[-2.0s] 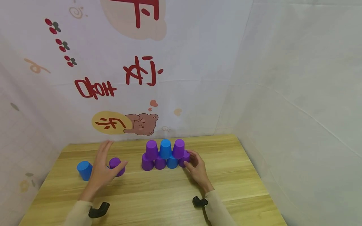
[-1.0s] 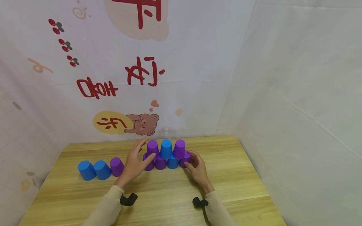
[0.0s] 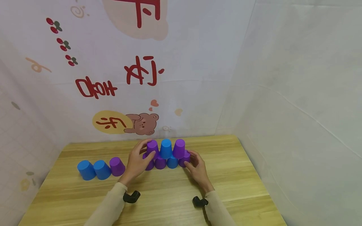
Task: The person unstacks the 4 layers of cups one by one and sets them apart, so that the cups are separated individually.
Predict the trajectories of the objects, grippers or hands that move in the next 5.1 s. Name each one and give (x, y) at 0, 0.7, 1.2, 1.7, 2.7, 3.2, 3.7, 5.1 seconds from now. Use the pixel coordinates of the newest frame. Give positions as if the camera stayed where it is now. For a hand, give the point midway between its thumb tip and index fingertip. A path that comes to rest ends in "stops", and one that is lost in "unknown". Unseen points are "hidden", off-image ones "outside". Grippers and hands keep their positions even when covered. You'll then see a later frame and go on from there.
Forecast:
purple plastic cup: (152, 149) (148, 148) (140, 152) (126, 160) (111, 179) stops
left hand: (152, 147) (147, 146) (139, 150) (123, 158) (107, 177) (107, 178) (108, 179) (111, 179)

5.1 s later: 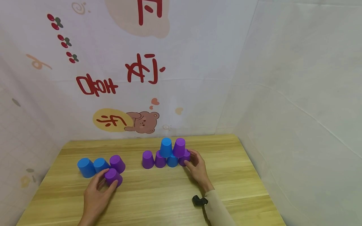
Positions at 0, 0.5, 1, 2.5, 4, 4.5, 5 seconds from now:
left hand: (111, 177) (110, 177) (112, 173) (155, 155) (167, 145) stops

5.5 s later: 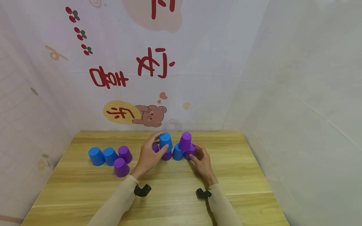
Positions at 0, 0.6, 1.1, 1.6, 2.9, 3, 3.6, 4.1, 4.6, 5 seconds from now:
blue plastic cup: (166, 142) (149, 146) (117, 149) (97, 157) (101, 168) (103, 168) stops
left hand: (166, 140) (146, 144) (112, 148) (92, 156) (97, 165) (99, 166) (102, 166) stops

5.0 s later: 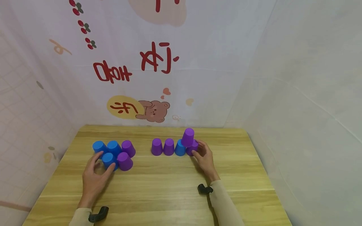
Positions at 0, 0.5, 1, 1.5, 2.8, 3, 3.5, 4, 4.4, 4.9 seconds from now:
left hand: (106, 160) (107, 156) (119, 149) (139, 143) (183, 137) (185, 137) (188, 136) stops

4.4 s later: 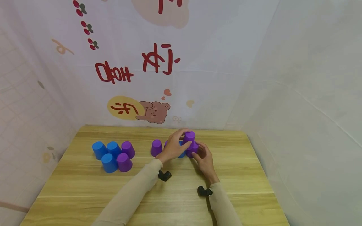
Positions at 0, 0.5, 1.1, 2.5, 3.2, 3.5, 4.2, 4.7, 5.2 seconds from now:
purple plastic cup: (189, 139) (188, 140) (182, 142) (145, 145) (105, 149) (92, 152) (89, 160) (93, 163) (94, 163)
left hand: (191, 137) (190, 138) (184, 139) (143, 142) (99, 147) (85, 149) (82, 157) (87, 159) (90, 160)

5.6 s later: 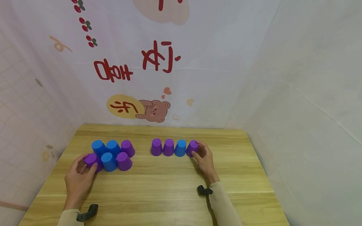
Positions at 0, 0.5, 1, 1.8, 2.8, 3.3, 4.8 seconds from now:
purple plastic cup: (156, 148) (156, 148) (156, 148) (156, 148) (157, 147) (157, 147) (146, 163)
left hand: (89, 159) (88, 156) (103, 148) (148, 144) (159, 145) (157, 145) (144, 161)

